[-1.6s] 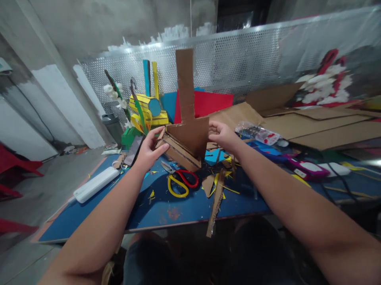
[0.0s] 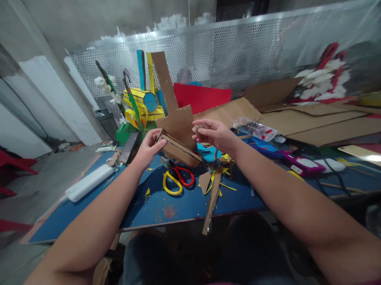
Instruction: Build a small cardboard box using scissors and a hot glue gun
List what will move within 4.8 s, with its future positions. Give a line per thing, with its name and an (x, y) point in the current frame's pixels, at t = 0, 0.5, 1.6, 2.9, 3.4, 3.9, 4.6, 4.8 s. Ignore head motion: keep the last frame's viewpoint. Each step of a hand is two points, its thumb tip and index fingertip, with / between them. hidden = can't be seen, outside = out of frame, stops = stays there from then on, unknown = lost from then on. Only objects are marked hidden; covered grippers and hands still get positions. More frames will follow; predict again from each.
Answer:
small shallow cardboard box: (179, 150) (180, 151) (182, 152) (178, 148) (176, 140) (181, 148) (182, 154) (182, 154)
cardboard sheet with long narrow tab: (177, 121) (177, 119) (184, 123) (188, 118) (205, 115) (204, 111) (191, 117) (187, 121)
left hand: (166, 140)/(163, 131) (166, 140)/(162, 131) (167, 146)/(163, 130) (155, 137)/(155, 121) (161, 138)/(152, 123) (167, 154)/(165, 132) (166, 138)/(163, 138) (159, 135)/(156, 135)
right hand: (196, 131)/(194, 125) (192, 133)/(197, 132) (190, 142)/(196, 141) (197, 126)/(194, 128) (198, 125)/(200, 129) (190, 135)/(192, 128) (188, 141)/(192, 145) (200, 121)/(201, 129)

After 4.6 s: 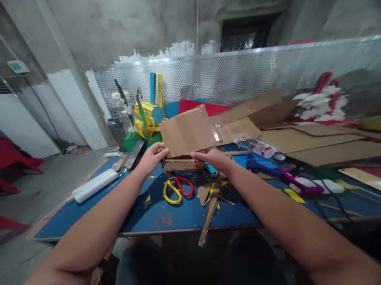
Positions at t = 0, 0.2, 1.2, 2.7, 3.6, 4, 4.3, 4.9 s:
small shallow cardboard box: (183, 165) (183, 165) (183, 165) (179, 154) stops
cardboard sheet with long narrow tab: (194, 131) (190, 134) (190, 144) (189, 133) (187, 134) stops
left hand: (170, 148)/(167, 148) (164, 145)/(161, 144) (167, 155)/(163, 151) (169, 150)/(165, 140) (160, 139)/(163, 138) (160, 139)/(164, 139) (159, 139)/(163, 138) (157, 139)/(163, 139)
right hand: (190, 152)/(194, 157) (202, 135)/(203, 142) (202, 148)/(205, 146) (206, 139)/(204, 138) (205, 141)/(205, 139) (202, 140)/(204, 139) stops

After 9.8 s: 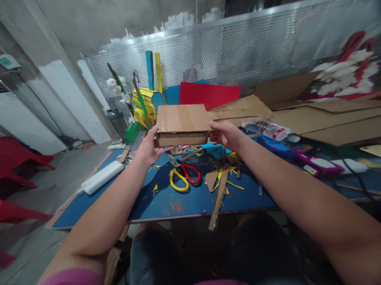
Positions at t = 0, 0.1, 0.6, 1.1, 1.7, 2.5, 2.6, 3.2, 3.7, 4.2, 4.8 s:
left hand: (158, 125)/(163, 126) (158, 125)/(163, 126) (156, 125)/(164, 126) (161, 128)/(165, 126) (161, 129)/(165, 127) (163, 129)/(167, 127) (163, 128)/(167, 128) (162, 127)/(168, 125) (163, 128)/(169, 128) (166, 131)/(167, 129) (156, 126)/(163, 126)
right hand: (206, 123)/(209, 125) (205, 125)/(209, 126) (204, 129)/(212, 128) (204, 130)/(210, 129) (204, 129)/(210, 127) (205, 130)/(208, 127) (205, 130)/(208, 126) (207, 128)/(209, 124) (206, 129)/(209, 126) (205, 124)/(210, 126) (221, 102)/(215, 121)

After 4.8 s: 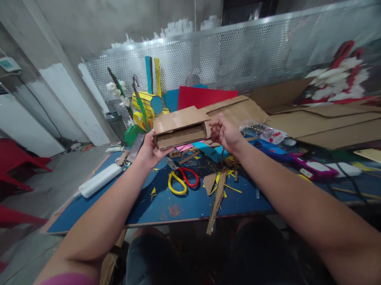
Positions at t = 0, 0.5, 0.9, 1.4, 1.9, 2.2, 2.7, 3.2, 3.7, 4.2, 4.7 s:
small shallow cardboard box: (181, 137) (182, 140) (183, 142) (181, 140) (179, 140) (178, 140) (181, 140) (185, 142) stops
scissors with red and yellow handles: (180, 177) (180, 177) (180, 177) (180, 177) (177, 175) (188, 172) (247, 168) (237, 163) (242, 167) stops
left hand: (155, 129)/(162, 129) (157, 130)/(163, 130) (159, 131)/(165, 131) (157, 131)/(162, 130) (156, 132)/(160, 129) (154, 131)/(159, 128) (156, 131)/(163, 130) (162, 133)/(168, 133) stops
right hand: (218, 106)/(213, 125) (206, 117)/(213, 127) (201, 127)/(211, 130) (219, 108)/(223, 128) (177, 187)/(186, 178) (197, 179)/(202, 176) (237, 166)/(242, 179) (231, 156)/(232, 174) (233, 158)/(235, 177) (233, 158)/(238, 176) (233, 155)/(234, 173)

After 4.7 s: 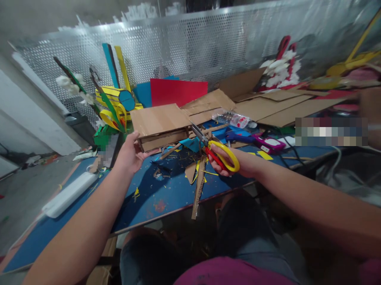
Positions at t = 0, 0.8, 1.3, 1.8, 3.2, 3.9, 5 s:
scissors with red and yellow handles: (215, 150) (214, 150) (216, 147) (214, 151) (212, 154) (214, 153) (223, 150)
right hand: (207, 143)/(210, 160) (204, 141)/(208, 160) (208, 140)/(210, 158) (208, 143)/(207, 160) (207, 146)/(204, 162) (207, 144)/(205, 161) (217, 140)/(213, 160)

